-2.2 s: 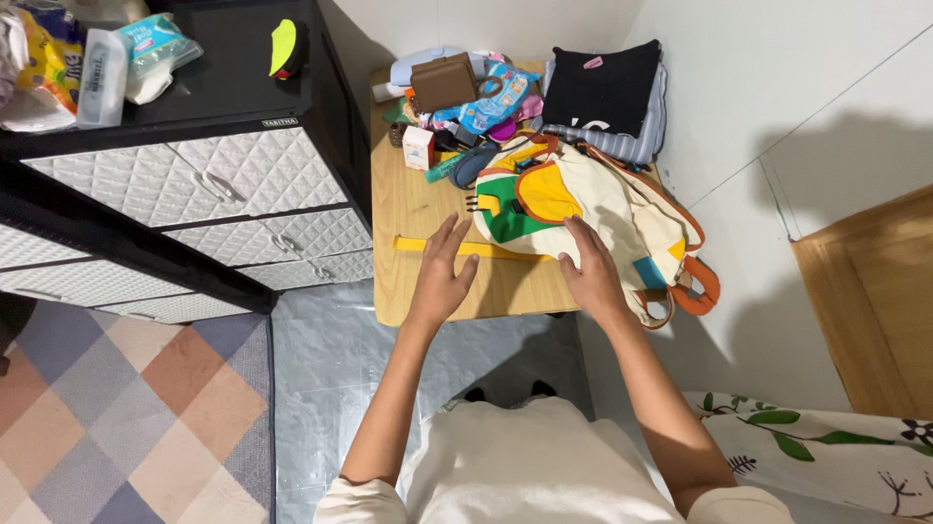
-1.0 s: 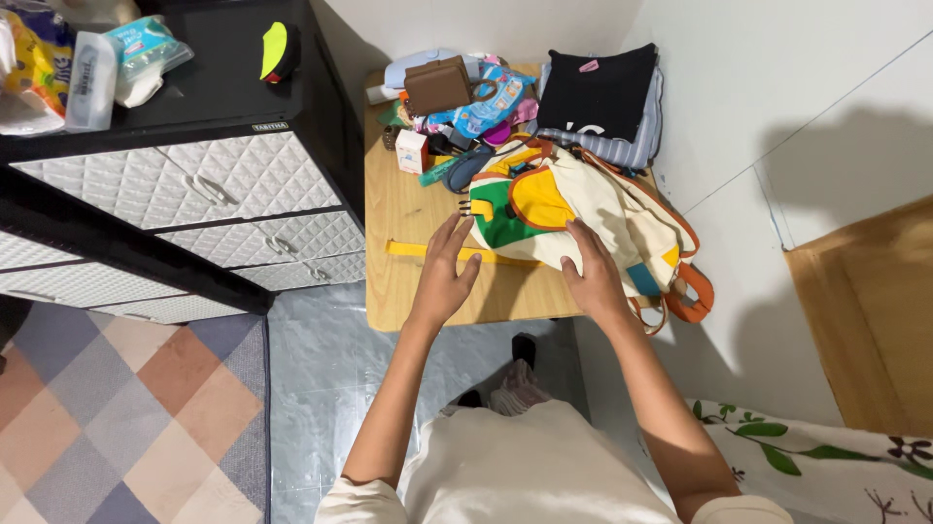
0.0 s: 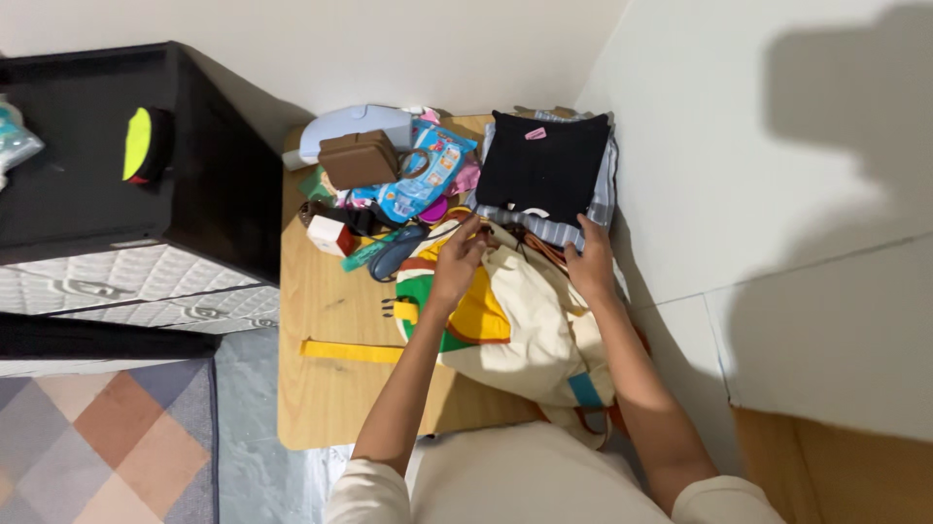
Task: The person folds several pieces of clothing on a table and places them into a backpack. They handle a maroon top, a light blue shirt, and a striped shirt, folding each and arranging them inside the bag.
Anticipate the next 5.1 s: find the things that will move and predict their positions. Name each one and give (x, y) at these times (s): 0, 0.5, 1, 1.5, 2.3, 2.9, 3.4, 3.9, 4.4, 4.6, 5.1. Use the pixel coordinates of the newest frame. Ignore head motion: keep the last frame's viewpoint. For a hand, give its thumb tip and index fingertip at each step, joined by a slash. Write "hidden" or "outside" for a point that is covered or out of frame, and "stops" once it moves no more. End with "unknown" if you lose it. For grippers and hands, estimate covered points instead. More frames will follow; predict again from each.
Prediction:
folded black shirt: (542, 166) (548, 177) (544, 195) (445, 273) (346, 352) stops
blue and white striped shirt: (554, 230) (554, 230) (554, 230) (554, 230) (554, 230) (554, 230) (554, 230) (561, 174) (561, 176) (558, 179) (555, 209)
left hand: (483, 243)/(480, 217) (507, 225)/(502, 219) (466, 207)/(486, 204) (401, 295)/(404, 277) (301, 379)/(256, 340) (412, 295)/(393, 255) (508, 235)/(507, 212) (538, 230)/(542, 225) (541, 192)/(532, 189) (533, 192)/(535, 183) (529, 227)/(525, 211)
right hand: (569, 242)/(582, 214) (571, 209)/(593, 204) (576, 223)/(574, 212) (499, 284)/(484, 264) (394, 365)/(395, 336) (480, 272)/(480, 247) (550, 233)/(549, 202) (564, 217)/(550, 202) (561, 209)/(564, 203) (592, 200)/(601, 189) (596, 209)/(586, 208)

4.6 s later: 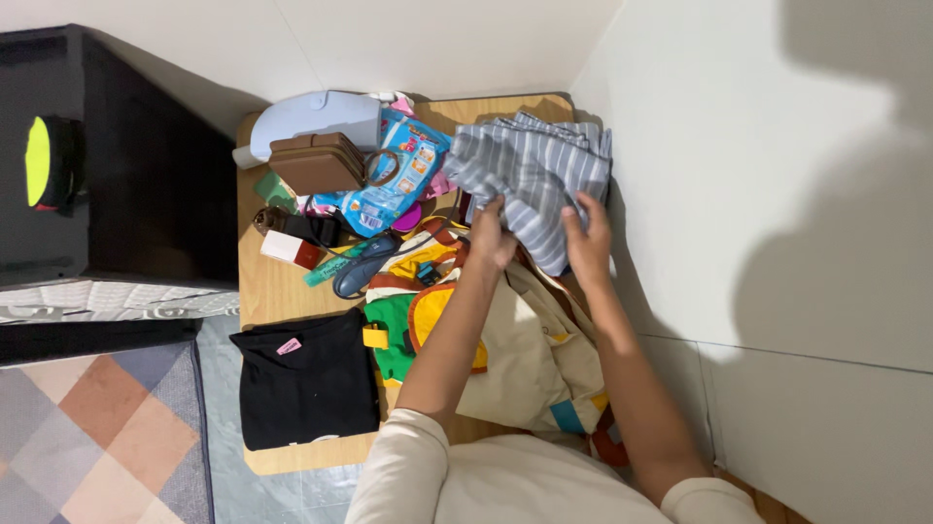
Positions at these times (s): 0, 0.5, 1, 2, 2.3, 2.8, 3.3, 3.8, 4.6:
blue and white striped shirt: (529, 182) (527, 215) (452, 261) (302, 344) (290, 359) (259, 302) stops
folded light blue shirt: hidden (545, 151) (545, 151) (545, 151) (545, 151) (545, 151) (533, 173) (533, 180) (465, 236)
left hand: (502, 196)/(505, 185) (496, 241)/(491, 220) (293, 276)/(364, 251) (229, 403)/(192, 368) (242, 381)/(226, 349) (363, 281)/(366, 257) (477, 223)/(475, 203) (486, 212)/(464, 212) (312, 263)/(355, 241)
right hand: (567, 209)/(577, 195) (571, 217)/(562, 211) (506, 270)/(505, 230) (341, 367)/(348, 320) (344, 350)/(353, 309) (490, 260)/(492, 236) (560, 224)/(586, 209) (556, 207)/(595, 210) (507, 257)/(510, 224)

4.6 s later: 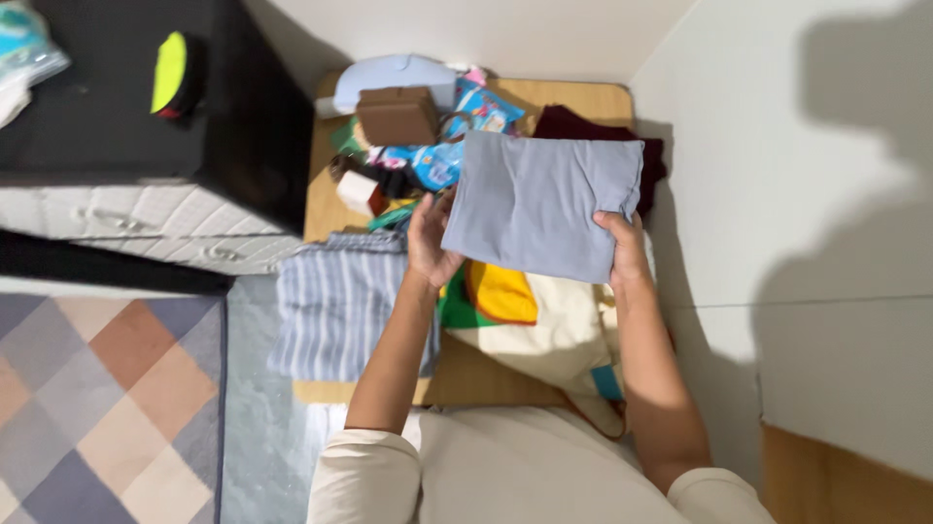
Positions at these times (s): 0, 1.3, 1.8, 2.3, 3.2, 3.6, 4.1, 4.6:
folded light blue shirt: (544, 205) (352, 305) (425, 322) stops
folded maroon top: (598, 131) (598, 131) (598, 131) (603, 163) (589, 177) (459, 235) (349, 292) (335, 304)
left hand: (428, 196)/(464, 184) (366, 287)/(350, 250) (513, 211)/(517, 189) (551, 184)/(542, 160) (534, 183)/(530, 151) (389, 262)/(385, 220) (276, 333)/(269, 292) (315, 331)/(280, 299)
right hand: (601, 216)/(599, 191) (469, 276)/(469, 253) (615, 217)/(625, 202) (627, 211)/(659, 204) (628, 205)/(636, 185) (499, 268)/(512, 223) (403, 324)/(413, 296) (496, 299)/(493, 282)

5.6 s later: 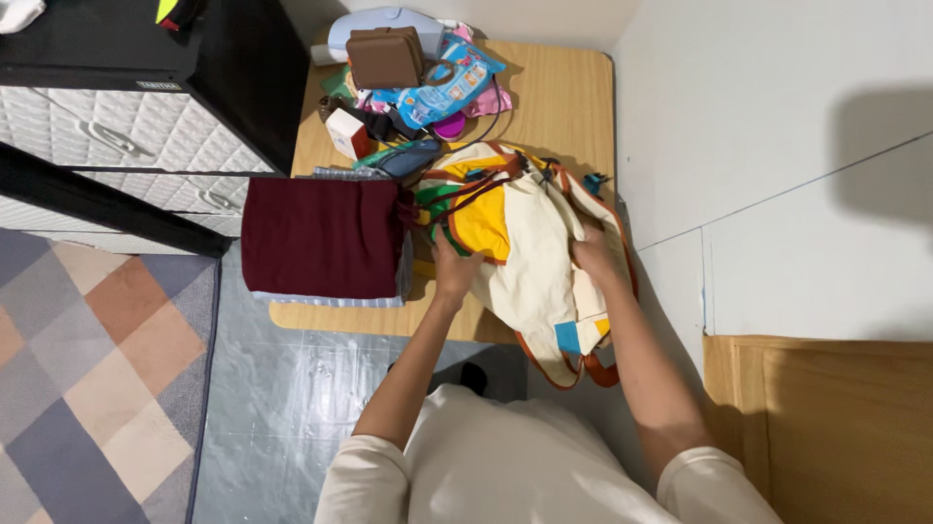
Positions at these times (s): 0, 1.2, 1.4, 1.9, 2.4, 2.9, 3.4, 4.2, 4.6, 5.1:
cream multicolor backpack: (528, 255) (549, 199) (553, 207) (541, 214) (545, 217) (545, 220) (535, 227) (531, 231) (531, 230) (523, 231)
left hand: (482, 254)/(437, 223) (543, 256)/(545, 216) (520, 236)/(525, 200) (482, 249)/(478, 213) (509, 246)/(503, 217) (520, 250)/(531, 244) (475, 276)/(490, 269) (474, 285)/(482, 265) (464, 244)/(477, 218) (458, 240)/(442, 197)
right hand: (572, 240)/(565, 222) (550, 262)/(567, 244) (577, 265)/(585, 255) (560, 247)/(562, 239) (563, 243)/(569, 240) (591, 245)/(581, 246) (539, 263)/(557, 230) (509, 276)/(531, 264) (556, 271)/(556, 268) (597, 267)/(598, 263)

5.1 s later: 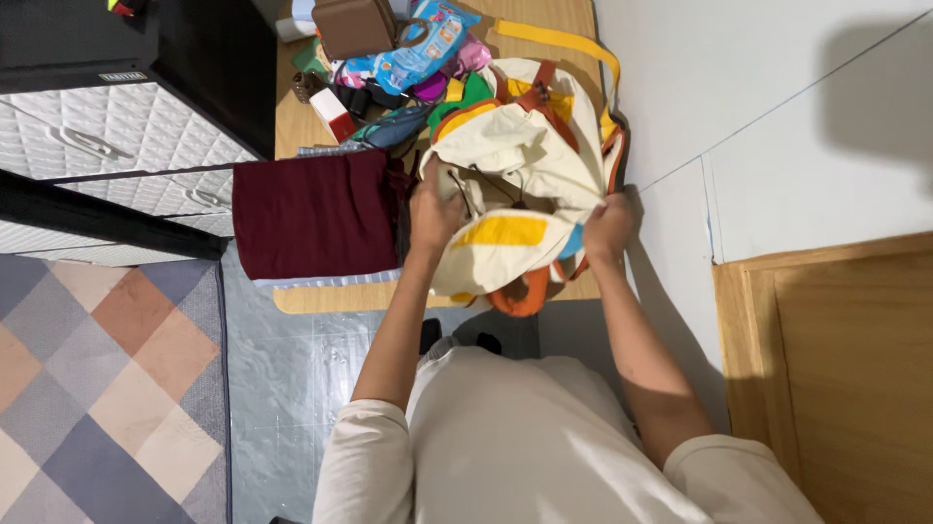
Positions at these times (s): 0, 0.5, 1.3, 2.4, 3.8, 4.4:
left hand: (458, 193)/(435, 151) (448, 236)/(444, 184) (545, 203)/(545, 198) (445, 163)/(445, 138) (435, 195)/(440, 163) (452, 298)/(454, 279)
right hand: (600, 205)/(601, 201) (501, 222)/(506, 216) (549, 208)/(556, 195) (590, 171)/(593, 158) (576, 201)/(602, 154) (538, 246)/(529, 242)

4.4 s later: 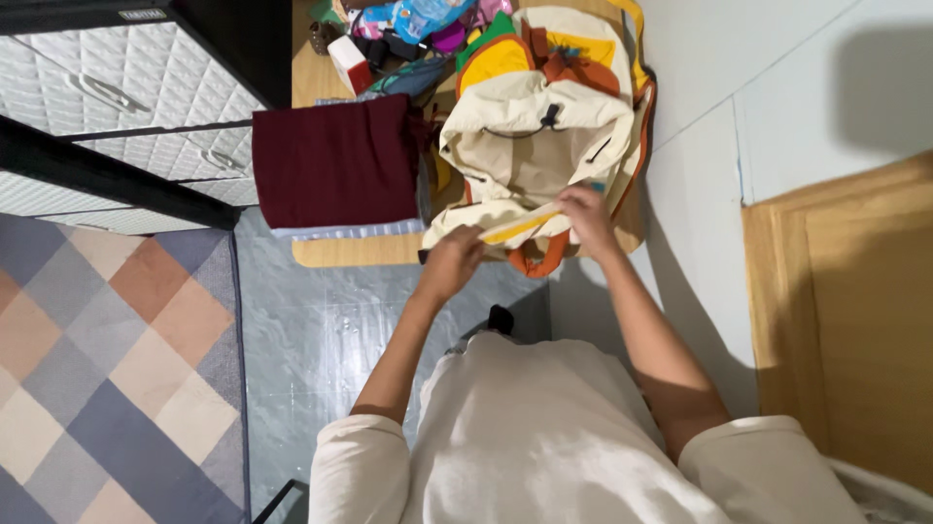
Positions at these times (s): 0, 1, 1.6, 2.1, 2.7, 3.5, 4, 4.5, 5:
folded maroon top: (335, 163) (335, 163) (335, 163) (335, 163) (335, 163) (335, 163) (331, 171) (319, 177) (302, 211)
cream multicolor backpack: (536, 138) (550, 159) (543, 160) (547, 157) (554, 151) (547, 155) stops
left hand: (481, 249)/(482, 231) (502, 197)/(497, 191) (483, 205)/(483, 196) (483, 181)/(483, 157) (521, 125)/(515, 105) (411, 201)/(415, 182) (289, 231)/(281, 228) (282, 212)/(296, 207) (277, 241)/(278, 218)
right hand: (565, 205)/(556, 201) (594, 241)/(607, 199) (605, 219)/(608, 204) (619, 176)/(635, 133) (613, 160)/(630, 108) (522, 201)/(512, 199) (396, 203)/(406, 193) (365, 201)/(373, 181) (408, 162)/(361, 171)

